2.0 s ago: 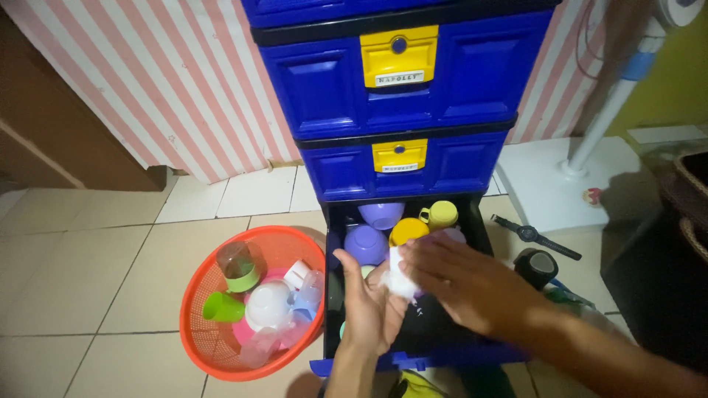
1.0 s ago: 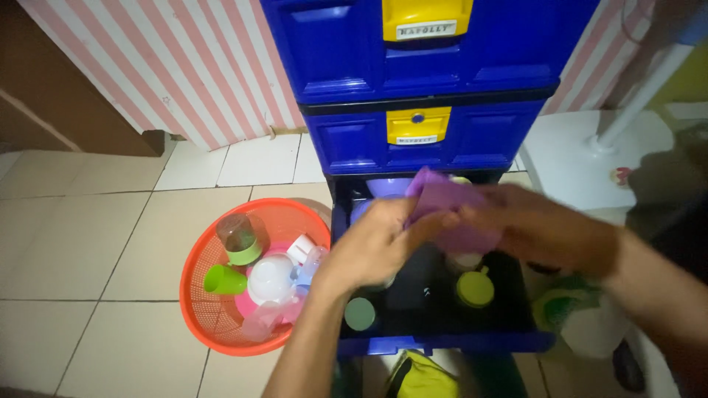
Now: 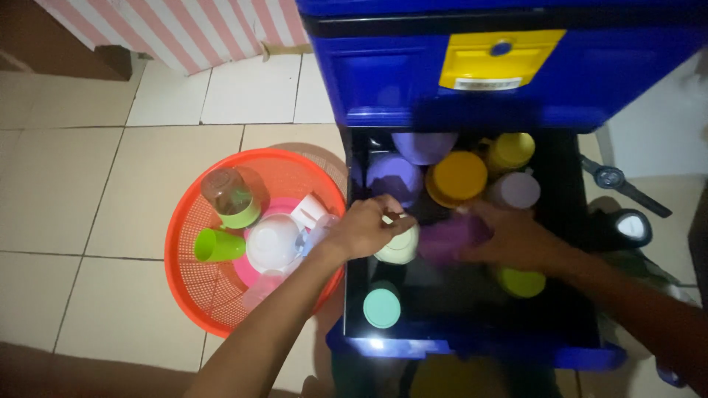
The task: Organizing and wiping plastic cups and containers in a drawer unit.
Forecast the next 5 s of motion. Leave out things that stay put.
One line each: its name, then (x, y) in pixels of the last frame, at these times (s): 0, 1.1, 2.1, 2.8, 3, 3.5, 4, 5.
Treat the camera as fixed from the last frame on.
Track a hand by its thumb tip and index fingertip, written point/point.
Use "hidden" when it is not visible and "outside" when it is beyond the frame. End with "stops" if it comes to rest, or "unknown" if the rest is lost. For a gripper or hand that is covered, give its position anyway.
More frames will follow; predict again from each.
purple plastic cup: (454, 240) hidden hidden hidden hidden (479, 226) stops
lime green plastic cup: (219, 247) (219, 247) (219, 247) (219, 247) (219, 247) (222, 246) (224, 246) (256, 209)
white tissue: hidden (457, 281) hidden (455, 210) (440, 228) (444, 276) (443, 273) (474, 262)
left hand: (413, 221)/(400, 217) (393, 219)/(383, 208) (396, 219)/(387, 207) (285, 182)/(286, 184) (276, 227)/(271, 223) (239, 232)/(228, 206) (217, 270)/(209, 259) (243, 192)/(239, 184)
right hand: (454, 257)/(461, 211) (474, 299)/(457, 284) (476, 230)/(462, 223) (464, 232)/(457, 217) (469, 240)/(439, 218) (467, 277)/(451, 269) (459, 280)/(447, 274) (481, 267)/(468, 251)

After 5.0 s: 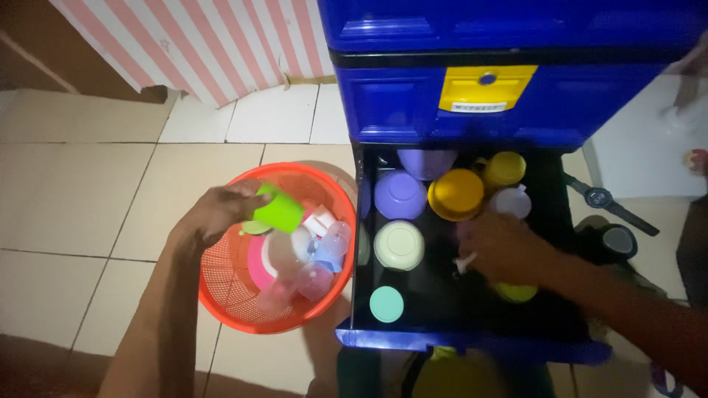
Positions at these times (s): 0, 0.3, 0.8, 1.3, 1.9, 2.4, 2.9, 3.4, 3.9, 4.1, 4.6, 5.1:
lime green plastic cup: (278, 209) (374, 176) (510, 235) (474, 258) (460, 268) (481, 272) (478, 268) (482, 274) (488, 267) (506, 272) (547, 268) (522, 280)
white tissue: (465, 262) (507, 180) (537, 217) (494, 273) (515, 234) (544, 271) (515, 265) (498, 246) (501, 237) (516, 233) (559, 222) (519, 249)
left hand: (266, 196)/(262, 191) (354, 161)/(338, 152) (487, 179)/(508, 167) (418, 217)/(478, 214) (403, 235)/(466, 222) (424, 231)/(486, 227) (421, 234)/(478, 223) (418, 246)/(471, 220) (428, 243)/(479, 221) (438, 253)/(465, 233) (491, 261)/(496, 262) (471, 250)/(480, 280)
right hand: (471, 265)/(460, 253) (516, 192)/(514, 169) (568, 259)/(552, 227) (538, 315)/(504, 284) (549, 276)/(524, 248) (545, 260)/(536, 238) (532, 289)/(519, 263) (519, 276)/(504, 250) (527, 277)/(510, 240) (486, 291)/(517, 202) (519, 313)/(536, 194) (503, 323)/(527, 246)

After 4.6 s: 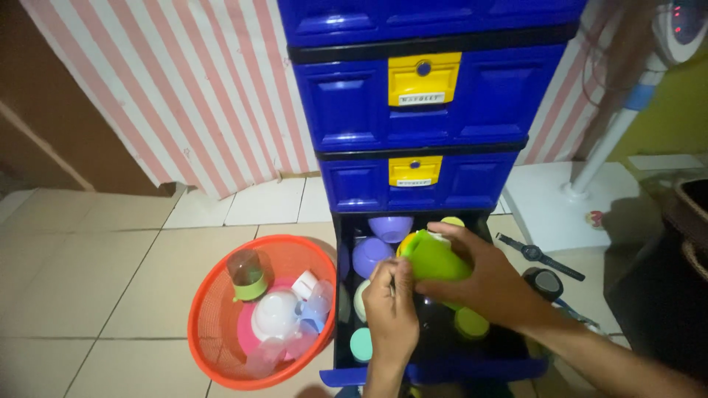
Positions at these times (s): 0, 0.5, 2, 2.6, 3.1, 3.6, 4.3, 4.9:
lime green plastic cup: (436, 264) (425, 276) (446, 293) (454, 303) (443, 293) (436, 288) (446, 270) (445, 290)
white tissue: (437, 235) (415, 251) hidden hidden hidden (433, 261) hidden hidden
left hand: (404, 263)/(413, 271) (397, 265)/(409, 289) (462, 318)/(458, 310) (468, 335)/(470, 329) (455, 316)/(454, 310) (453, 298)/(453, 299) (371, 260)/(413, 256) (452, 318)/(454, 312)
right hand: (421, 292)/(427, 224) (417, 305)/(416, 246) (453, 335)/(431, 290) (473, 353)/(440, 314) (449, 329)/(430, 276) (444, 315)/(435, 260) (412, 302)/(397, 267) (435, 339)/(425, 270)

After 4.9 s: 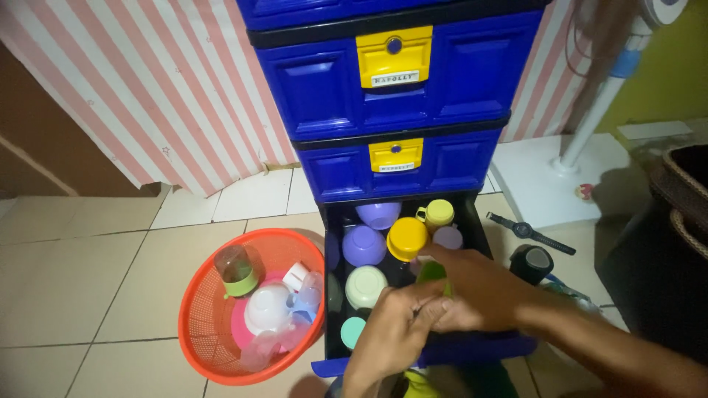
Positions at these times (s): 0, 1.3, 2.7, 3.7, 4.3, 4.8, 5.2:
lime green plastic cup: (435, 277) (428, 277) (448, 303) (436, 293) (440, 292) (434, 293) (432, 290)
left hand: (442, 305)/(445, 299) (425, 280)/(437, 281) (466, 347)/(468, 335) (464, 319)/(469, 319) (458, 321)/(455, 324) (459, 311)/(454, 322) (447, 300)/(448, 308)
right hand: (425, 328)/(414, 258) (420, 311)/(410, 237) (449, 362)/(421, 286) (442, 343)/(417, 266) (443, 344)/(413, 270) (442, 348)/(414, 268) (432, 331)/(410, 257)

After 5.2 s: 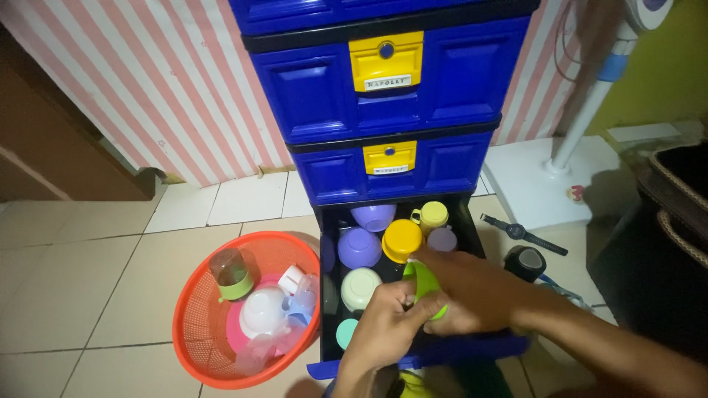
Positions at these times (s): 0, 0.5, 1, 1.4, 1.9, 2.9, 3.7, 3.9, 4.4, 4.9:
left hand: (440, 298)/(441, 306) (452, 312)/(450, 309) (429, 286)/(432, 306) (442, 309)/(443, 314) (456, 311)/(459, 320) (449, 307)/(452, 322) (435, 293)/(435, 306) (423, 282)/(436, 290) (410, 267)/(430, 276) (412, 267)/(430, 275)
right hand: (426, 329)/(404, 255) (432, 337)/(406, 265) (432, 338)/(406, 266) (435, 341)/(413, 261) (437, 347)/(414, 277) (435, 349)/(409, 267) (422, 327)/(407, 266) (412, 322)/(404, 261) (414, 316)/(404, 253) (415, 317)/(404, 253)

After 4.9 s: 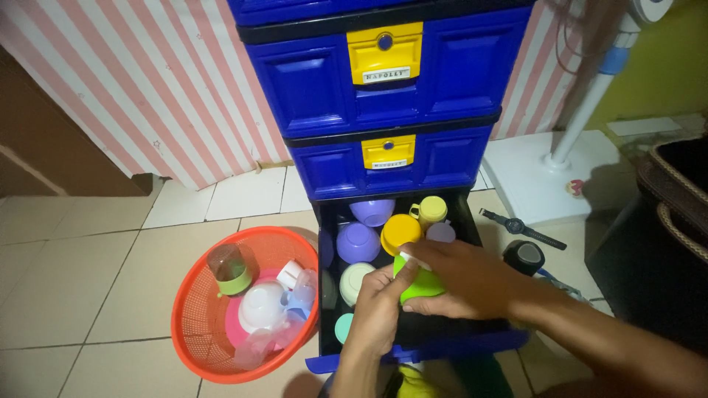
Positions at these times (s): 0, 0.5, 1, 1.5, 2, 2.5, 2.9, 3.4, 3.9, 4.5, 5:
left hand: (411, 262)/(429, 271) (412, 263)/(429, 270) (414, 263)/(430, 271) (414, 261)/(430, 271) (407, 261)/(426, 270) (389, 251)/(414, 256) (414, 264)/(433, 267) stops

